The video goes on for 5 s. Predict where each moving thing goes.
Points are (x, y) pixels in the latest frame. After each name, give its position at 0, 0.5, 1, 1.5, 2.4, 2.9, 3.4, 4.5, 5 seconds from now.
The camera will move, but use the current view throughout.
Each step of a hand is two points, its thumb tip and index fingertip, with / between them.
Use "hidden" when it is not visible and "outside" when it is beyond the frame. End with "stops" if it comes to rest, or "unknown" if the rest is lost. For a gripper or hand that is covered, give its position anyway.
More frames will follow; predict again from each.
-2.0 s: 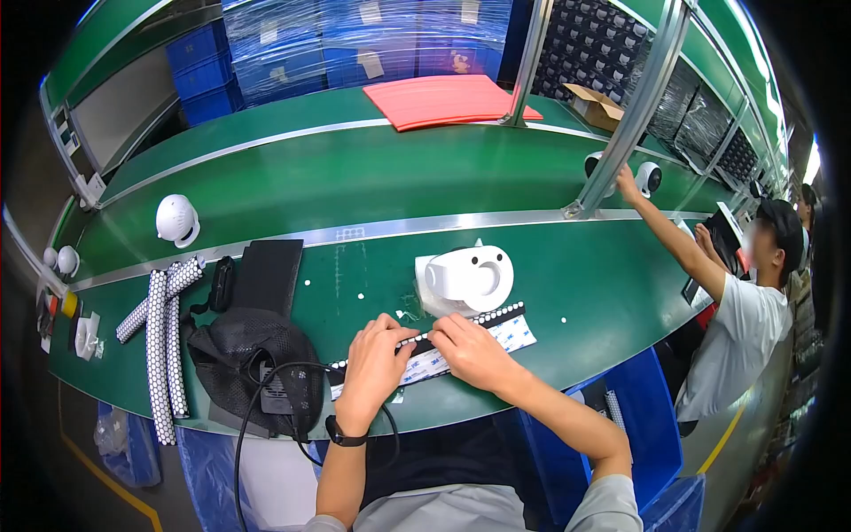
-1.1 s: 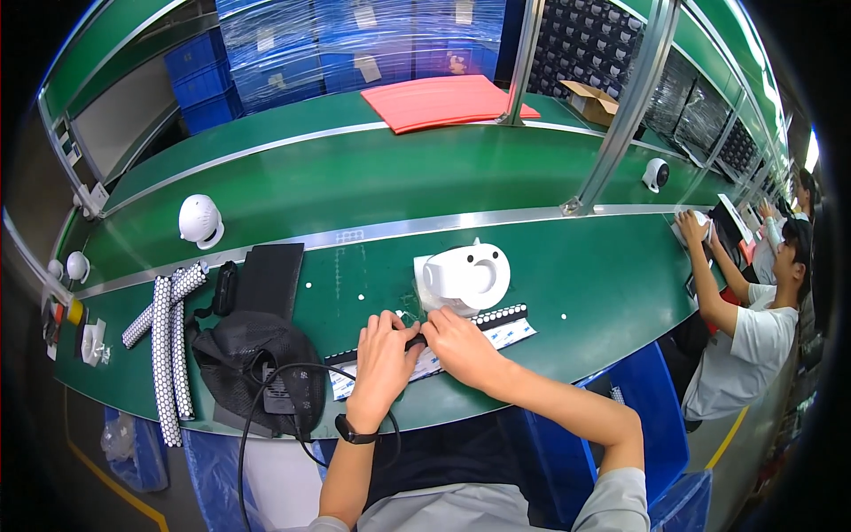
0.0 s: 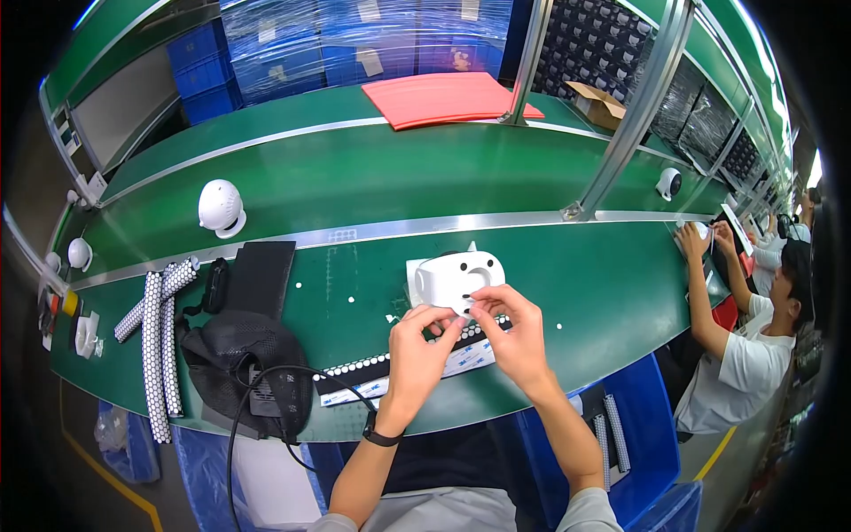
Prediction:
white dome camera with black face: (460, 282) (460, 282) (460, 282) (460, 282) (456, 285) (436, 267) (432, 241) (505, 169) (505, 169)
left hand: (462, 323)/(454, 314) (461, 320)/(454, 318) (465, 319)/(457, 324) (460, 308)/(458, 325) (462, 309)/(460, 328) (404, 294)/(433, 303) (417, 316)/(390, 281) (418, 329)/(394, 292) (417, 325)/(398, 293)
right hand: (471, 311)/(473, 295) (468, 309)/(473, 293) (490, 296)/(499, 285) (492, 302)/(495, 298) (493, 297)/(499, 276) (490, 305)/(485, 296) (433, 264)/(426, 176) (385, 202)/(384, 150) (404, 197)/(395, 154)

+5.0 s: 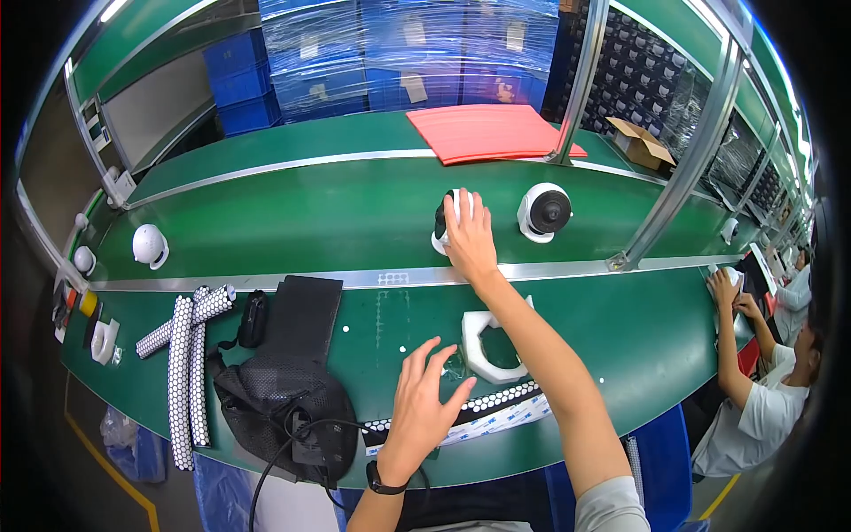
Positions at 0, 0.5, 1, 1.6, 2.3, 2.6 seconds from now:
left hand: (470, 381)/(452, 348) (465, 378)/(447, 348) (480, 395)/(482, 364) unknown
right hand: (452, 240)/(449, 195) (452, 256)/(462, 197) (440, 258)/(473, 219) (462, 253)/(492, 221) (464, 267)/(489, 236) (456, 264)/(483, 231)

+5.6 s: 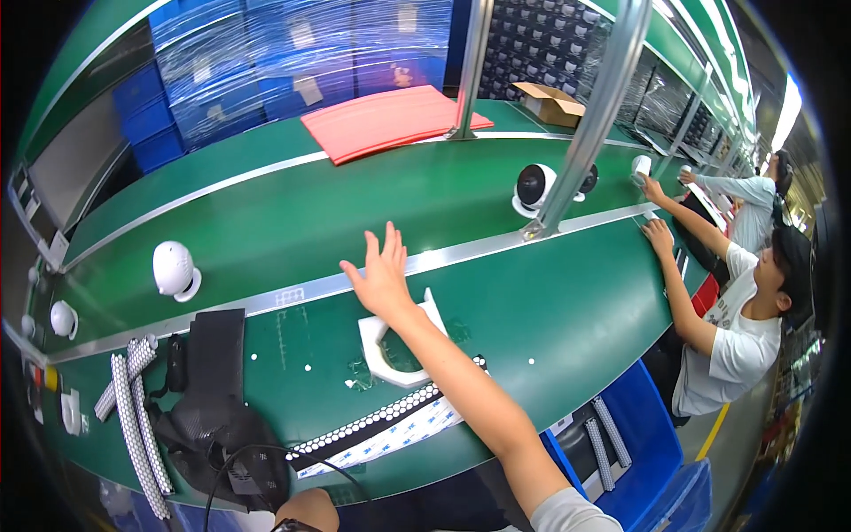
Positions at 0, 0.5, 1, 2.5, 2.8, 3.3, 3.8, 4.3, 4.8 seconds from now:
white dome camera with black face: (174, 270) (174, 270) (174, 270) (238, 244) (300, 272) (410, 329) (413, 348) stops
3M strip of black adhesive pads: (392, 426) (392, 426) (392, 426) (392, 426) (392, 426) (392, 426) (392, 426) (395, 424) (421, 450)
right hand: (342, 263)/(370, 229) (343, 263)/(371, 230) (343, 262)/(371, 230) (244, 266)/(266, 195) (314, 274)/(339, 212) (423, 295)/(408, 276) (453, 309)/(452, 278) (384, 425)/(377, 408) (419, 435)/(421, 426)

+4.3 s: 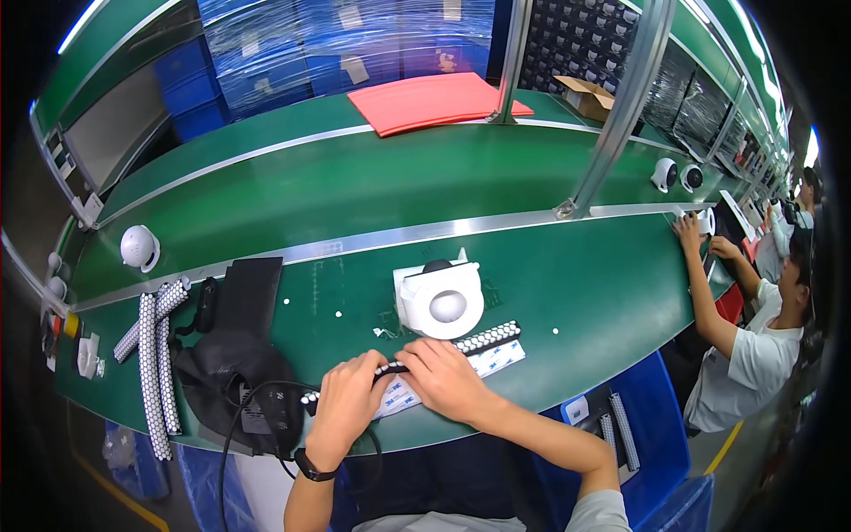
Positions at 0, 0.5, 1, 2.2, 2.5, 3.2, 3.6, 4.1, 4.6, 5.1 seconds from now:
3M strip of black adhesive pads: (415, 376) (438, 402) (454, 401) (438, 373) (436, 385) stops
left hand: (390, 377)/(379, 366) (419, 389)/(412, 384) (443, 389)/(433, 387) (425, 367)/(413, 351) (423, 308)/(416, 287) (424, 303)/(421, 285) (430, 298)/(423, 289) (430, 290)/(421, 290) unknown
right hand: (404, 376)/(399, 357) (438, 386)/(441, 376) (460, 386)/(463, 373) (465, 333)/(467, 328) (438, 297)/(440, 288) (434, 289)/(433, 274) (460, 280)/(468, 270) (467, 283)/(470, 280) stops

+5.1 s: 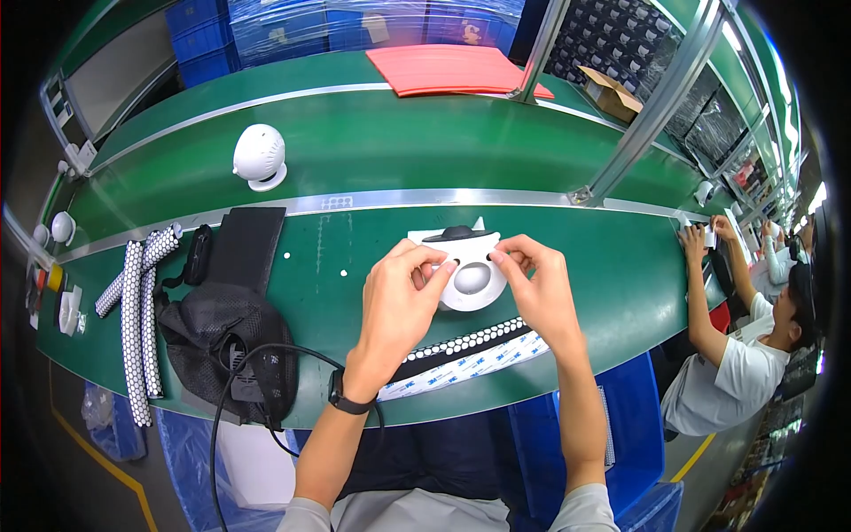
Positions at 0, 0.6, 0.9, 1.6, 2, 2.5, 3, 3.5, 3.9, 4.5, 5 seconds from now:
white dome camera with black face: (465, 269) (465, 269) (465, 269) (465, 269) (465, 269) (465, 269) (465, 269) (465, 269) (465, 269) (449, 262) (397, 244)
left hand: (452, 269)/(443, 263) (409, 375)/(404, 352) (410, 363)/(407, 345) (424, 343)/(416, 321) (456, 317)/(450, 313) (454, 314)/(450, 313) (456, 303)/(449, 314) (454, 304)/(447, 315) (455, 303)/(447, 313) (392, 269)/(429, 295) (374, 297)/(361, 279)
right hand: (491, 260)/(495, 255) (433, 363)/(431, 356) (439, 353)/(434, 346) (461, 331)/(463, 322) (467, 308)/(471, 295) (464, 304)/(469, 287) (498, 302)/(502, 295) (494, 300)/(498, 294) (495, 297)/(502, 285) (482, 313)/(483, 301) (426, 303)/(423, 165)

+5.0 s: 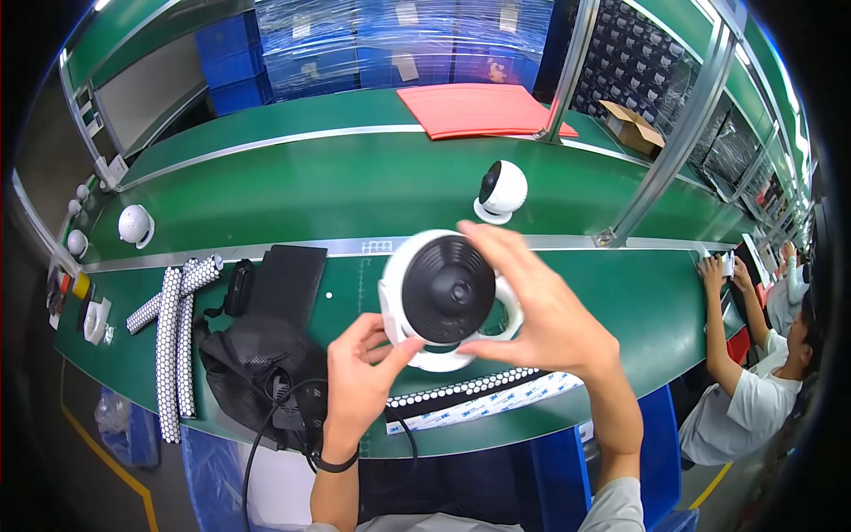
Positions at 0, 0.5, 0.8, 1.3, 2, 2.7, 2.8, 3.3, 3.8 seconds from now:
white dome camera with black face: (441, 295) (431, 202) (454, 193) (489, 191) stops
3M strip of black adhesive pads: (477, 399) (477, 399) (464, 401) (478, 390) (534, 315) (514, 293) (513, 294) (507, 290) (510, 283)
left hand: (417, 340)/(405, 323) (420, 373)/(389, 333) (420, 414)/(393, 391) (442, 395)/(435, 382) (496, 302)/(494, 266) (478, 268)/(477, 253) (477, 267)/(474, 252) (476, 258)/(466, 251) (458, 246)/(454, 236)
right hand: (466, 347)/(467, 225) (441, 232)/(438, 165) (454, 218)/(449, 163) (456, 395)/(464, 360) (523, 290)/(526, 279) (494, 271)/(508, 257) (494, 269)/(506, 258) (489, 266)/(500, 258) (496, 257)/(506, 249)

